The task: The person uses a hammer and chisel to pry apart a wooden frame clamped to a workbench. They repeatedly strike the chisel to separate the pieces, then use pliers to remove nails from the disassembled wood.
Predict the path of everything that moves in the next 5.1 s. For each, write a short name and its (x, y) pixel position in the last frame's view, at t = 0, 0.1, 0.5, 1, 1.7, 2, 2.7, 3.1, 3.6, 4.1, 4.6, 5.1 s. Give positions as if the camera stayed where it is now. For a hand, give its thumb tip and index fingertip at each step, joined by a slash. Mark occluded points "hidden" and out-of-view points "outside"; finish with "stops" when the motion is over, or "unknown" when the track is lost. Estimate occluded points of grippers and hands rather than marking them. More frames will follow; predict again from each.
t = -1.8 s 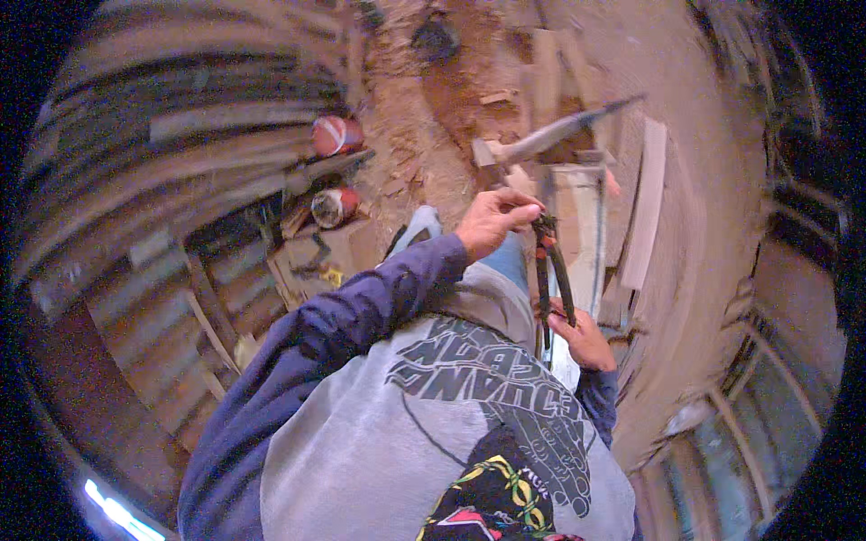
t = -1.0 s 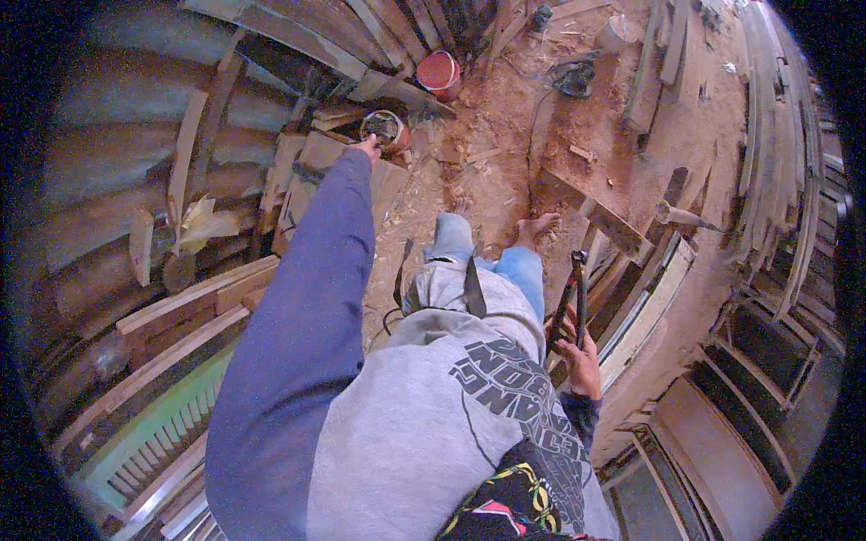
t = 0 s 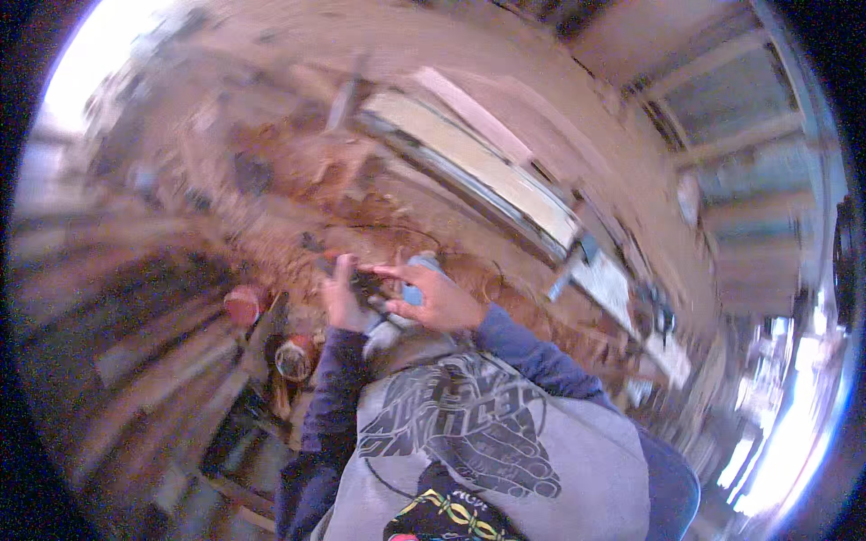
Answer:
black pincers with orange bands: (349, 270) (339, 270) (289, 251) (327, 201) (313, 109) (321, 82) (352, 71) (343, 70) (341, 70) (345, 71) (341, 66) (332, 59)
heavy hammer with wooden handle: (578, 260) (578, 260) (578, 260) (582, 257) (566, 224) (441, 138) (603, 260) (467, 152) (523, 187) (446, 128) (553, 207) (378, 88)
left hand: (349, 258)/(361, 256) (328, 252)/(334, 259) (299, 251)/(298, 256) (328, 219)/(323, 226) (319, 126)/(306, 122) (326, 102)/(309, 97) (343, 96)/(327, 85) (332, 97)/(323, 81) (335, 96)/(325, 80) (336, 95)/(328, 80) (334, 92)/(324, 80) (330, 85)/(315, 73)
right hand: (390, 309)/(378, 275) (425, 279)/(423, 248) (564, 268)/(575, 268) (569, 268)/(579, 268) (547, 228)/(561, 236) (427, 162)/(434, 163) (588, 257)/(595, 266) (444, 170)/(446, 175) (510, 191)/(508, 195) (430, 143)/(436, 144) (537, 208)/(536, 210) (360, 106)/(367, 104)

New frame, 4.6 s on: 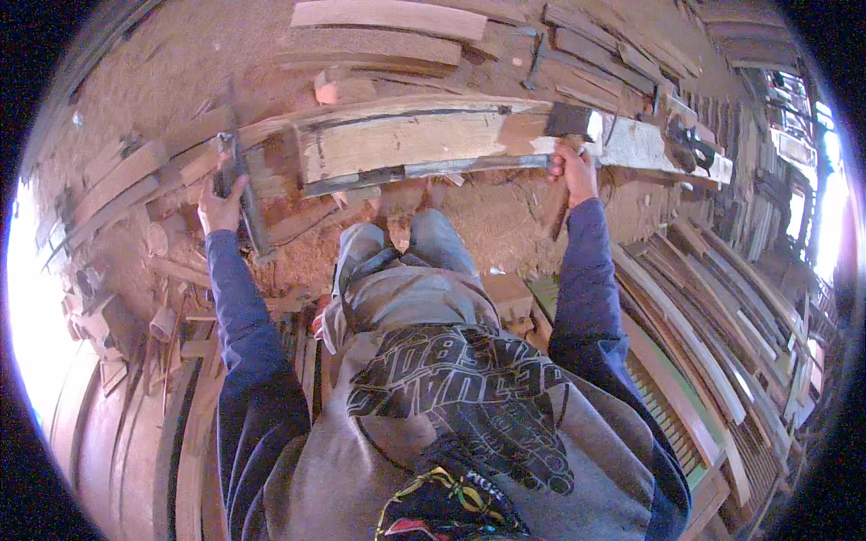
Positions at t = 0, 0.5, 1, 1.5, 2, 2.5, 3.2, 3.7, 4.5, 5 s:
black pincers with orange bands: (225, 169) (209, 168) (212, 166) (215, 157) (210, 157) (222, 176) stops
heavy hammer with wooden handle: (572, 133) (283, 144) (538, 145) (315, 175) (582, 157) (607, 184) (580, 177) (418, 205) (314, 213) (604, 186)
left hand: (244, 177)/(221, 170) (231, 169)/(205, 172) (237, 161)/(208, 166) (230, 167)/(210, 164) (217, 168)/(201, 170) (286, 129)/(267, 113) (298, 136)/(280, 118) (302, 137)/(285, 120) (294, 130)/(284, 120) (299, 134)/(292, 119)
right hand: (555, 143)/(554, 142) (289, 185)/(291, 170) (524, 161)/(520, 163) (331, 206)/(341, 183) (569, 171)/(567, 170) (592, 188)/(595, 191) (564, 192)/(562, 190) (418, 242)/(433, 215) (336, 248)/(331, 210) (589, 199)/(591, 197)

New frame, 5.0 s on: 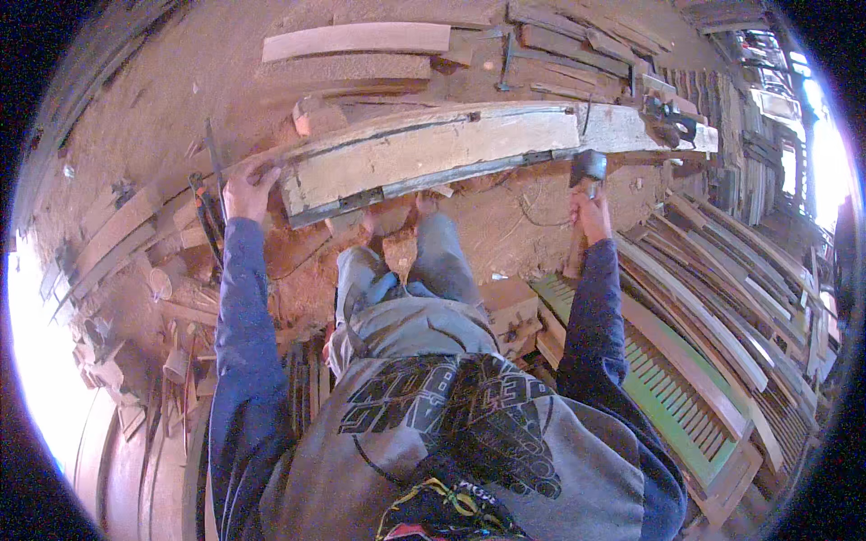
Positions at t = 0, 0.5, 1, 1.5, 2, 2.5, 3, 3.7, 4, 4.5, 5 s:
heavy hammer with wooden handle: (587, 176) (419, 139) (462, 133) (594, 198) (541, 250) (626, 166) (607, 125) (415, 133) (314, 162) (442, 148) (636, 139)
long painted wooden plank: (430, 150) (430, 150) (430, 150) (447, 140) (453, 139) (443, 132) (439, 139) (434, 139) (434, 138) (438, 144) (474, 131)
left hand: (279, 169)/(270, 155) (259, 176)/(254, 165) (334, 119)/(314, 106) (432, 176)/(415, 106) (428, 194)/(442, 118) (422, 166)/(418, 117) (289, 171)/(237, 158) (263, 190)/(263, 192) (255, 196)/(270, 191) (285, 186)/(253, 182) (429, 163)/(394, 110)
right hand: (574, 192)/(576, 189) (421, 191)/(424, 184) (460, 157)/(452, 150) (579, 206)/(582, 207) (526, 255)/(529, 258) (621, 182)/(616, 180) (606, 139)/(602, 145) (418, 158)/(427, 167) (319, 195)/(336, 197) (444, 174)/(457, 189) (627, 150)/(630, 151)

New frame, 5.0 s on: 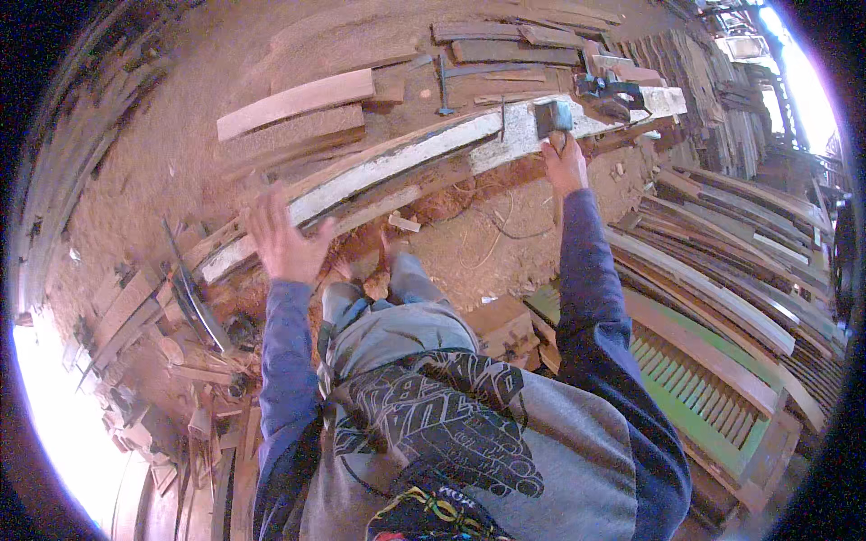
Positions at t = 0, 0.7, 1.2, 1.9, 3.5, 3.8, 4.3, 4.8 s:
heavy hammer with wooden handle: (555, 126) (543, 228) (490, 97) (294, 184) (343, 246) (494, 151) (263, 268) (477, 141)
long painted wooden plank: (355, 180) (368, 181) (354, 178) (344, 193) stops
left hand: (324, 220)/(275, 186) (359, 200)/(336, 160) (338, 200)/(301, 160) (264, 270)/(229, 264) (236, 299)/(230, 289) stops
right hand: (547, 142)/(553, 141) (539, 239)/(538, 241) (485, 110)/(490, 116) (307, 210)/(315, 190) (356, 262)/(370, 263) (477, 173)/(487, 171) (292, 295)/(306, 286) (470, 163)/(476, 164)

